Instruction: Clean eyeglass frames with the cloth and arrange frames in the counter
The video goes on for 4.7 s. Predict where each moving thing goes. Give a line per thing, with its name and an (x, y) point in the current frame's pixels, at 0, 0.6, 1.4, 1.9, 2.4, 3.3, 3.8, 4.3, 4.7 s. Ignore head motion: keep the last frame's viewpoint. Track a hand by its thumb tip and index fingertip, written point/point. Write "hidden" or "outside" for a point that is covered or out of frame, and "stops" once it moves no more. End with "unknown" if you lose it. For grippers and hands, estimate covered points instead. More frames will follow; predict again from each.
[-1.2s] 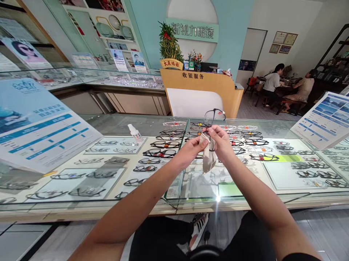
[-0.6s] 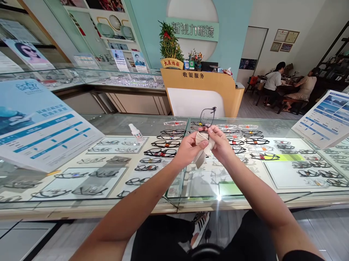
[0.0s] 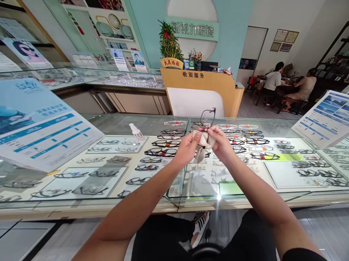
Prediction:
black-framed eyeglasses: (207, 127) (205, 128) (204, 136) (203, 137) (198, 138) (208, 129) (204, 136) stops
beige cleaning cloth: (203, 144) (201, 142) (198, 132) (197, 131) (193, 131) (198, 130) (205, 141) (214, 146) (213, 144)
left hand: (202, 132)/(202, 141) (202, 131)/(202, 134) (197, 129)/(198, 131) (194, 126)/(195, 132) (190, 123)/(192, 132) (192, 123)/(192, 126) (210, 142)/(204, 142) (199, 137)/(193, 117) (201, 140)/(198, 120)
right hand: (207, 129)/(210, 132) (204, 130)/(207, 133) (201, 135)/(205, 140) (199, 136)/(203, 143) (196, 137)/(197, 144) (211, 125)/(209, 132) (205, 131)/(207, 139) (207, 131)/(210, 137) (210, 129)/(212, 134)

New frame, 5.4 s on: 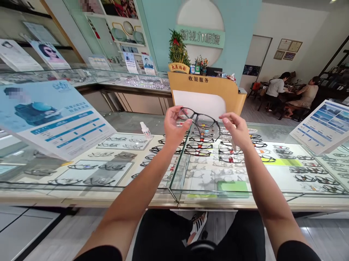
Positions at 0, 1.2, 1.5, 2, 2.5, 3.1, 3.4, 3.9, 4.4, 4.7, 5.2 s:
black-framed eyeglasses: (197, 120) (209, 83) (211, 86) (211, 82) (213, 83) (209, 82) (208, 83) (209, 82) (208, 80) (208, 79) (210, 83)
beige cleaning cloth: (234, 138) (242, 106) (242, 108) (243, 105) (243, 103) (240, 104) (238, 105) (239, 103) (237, 104) (236, 104) (234, 118)
left hand: (192, 117)/(182, 106) (204, 92)/(182, 71) (208, 91)/(186, 69) (204, 90)/(184, 69) (204, 88)/(191, 76) (206, 86)/(182, 74) (211, 90)/(181, 72) (210, 90)/(184, 68) (204, 87)/(184, 67) (205, 88)/(183, 62) (208, 88)/(177, 65)
right hand: (219, 116)/(222, 118) (225, 95)/(227, 97) (222, 98)/(224, 100) (223, 95)/(229, 89) (220, 93)/(233, 79) (221, 93)/(228, 89) (218, 95)/(224, 89) (219, 96)/(226, 86) (217, 93)/(232, 70) (218, 93)/(235, 67) (229, 90)/(231, 75)

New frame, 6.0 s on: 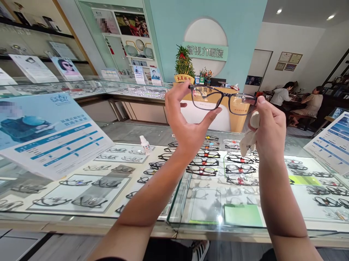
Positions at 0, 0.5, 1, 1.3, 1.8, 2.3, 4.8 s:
black-framed eyeglasses: (224, 99) (225, 99) (222, 100) (220, 100) (239, 110) (233, 106) hidden
beige cleaning cloth: (250, 136) (249, 136) (249, 137) (248, 137) (248, 122) (249, 126) (204, 131)
left hand: (224, 111)/(188, 80) (223, 113)/(191, 79) (221, 106)/(189, 75) (223, 106)/(188, 76) (216, 96)/(221, 108) (222, 103)/(224, 119) outside
right hand: (260, 94)/(240, 105) (261, 92)/(246, 109) (256, 95)/(248, 111) (253, 98)/(242, 111) (225, 118)/(226, 101) (228, 113)/(227, 111) (188, 133)/(188, 129)

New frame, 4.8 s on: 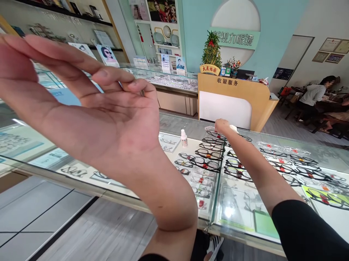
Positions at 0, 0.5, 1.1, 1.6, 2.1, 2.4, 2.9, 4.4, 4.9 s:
beige cleaning cloth: (233, 129) (238, 121) (281, 167) (277, 173) (273, 176) (273, 176) (273, 178) stops
clear-framed eyeglasses with red tag: hidden (216, 112) (274, 131) (268, 150) (261, 153) stops
right hand: (217, 129)/(216, 125) (221, 115)/(220, 114) (276, 128)/(273, 133) (271, 152)/(270, 155) (264, 154)/(264, 158) (264, 154)/(264, 158) (265, 154)/(264, 157) (262, 157)/(262, 161) (262, 156)/(262, 160)

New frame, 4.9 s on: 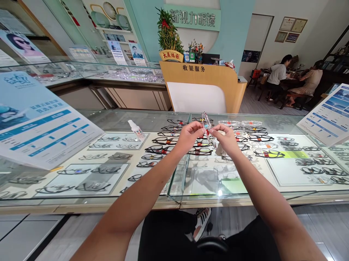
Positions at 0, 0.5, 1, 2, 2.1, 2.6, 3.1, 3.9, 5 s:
beige cleaning cloth: (220, 147) (220, 147) (220, 148) (222, 146) (223, 145) (227, 144) (223, 148) stops
clear-framed eyeglasses with red tag: (208, 127) (207, 127) (207, 127) (219, 122) (224, 120) (226, 119) (210, 129) (207, 128) (208, 123)
left hand: (208, 128)/(201, 131) (208, 128)/(201, 131) (208, 128)/(201, 131) (199, 126)/(195, 128) (197, 124)/(193, 127) (186, 119)/(183, 120) (206, 132)/(202, 132) (205, 132)/(200, 133) (192, 122)/(187, 123)
right hand: (208, 129)/(213, 133) (208, 128)/(213, 133) (208, 127)/(213, 133) (218, 120)/(222, 126) (222, 119)/(226, 125) (224, 118)/(229, 124) (210, 132)/(216, 136) (209, 132)/(214, 136) (211, 129)/(216, 133)

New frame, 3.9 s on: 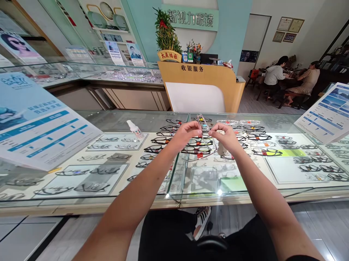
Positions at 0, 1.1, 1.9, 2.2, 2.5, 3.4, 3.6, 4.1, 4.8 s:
beige cleaning cloth: (221, 148) (223, 147) (228, 129) (221, 146) (221, 145) (225, 143) (224, 144) (224, 144) (227, 131)
clear-framed eyeglasses with red tag: (206, 128) (206, 122) (209, 118) (212, 117) (219, 121) (225, 117) (225, 117) (225, 117) (222, 115)
small white spray bottle: (135, 130) (135, 130) (135, 130) (135, 130) (135, 130) (135, 130) (135, 130) (133, 124) (189, 122)
left hand: (204, 132)/(199, 132) (190, 122)/(186, 123) (194, 121)/(187, 127) (200, 126)/(194, 130) (207, 135)/(200, 138) (161, 110)/(155, 114) (145, 110)/(134, 112) (142, 114)/(132, 115) (186, 107)/(189, 117)
right hand: (207, 131)/(213, 135) (210, 128)/(214, 132) (217, 121)/(219, 124) (218, 116)/(213, 124) (225, 110)/(218, 117) (228, 112)/(228, 117) (227, 114)/(227, 118) (227, 114)/(225, 119) (215, 122)/(214, 126)

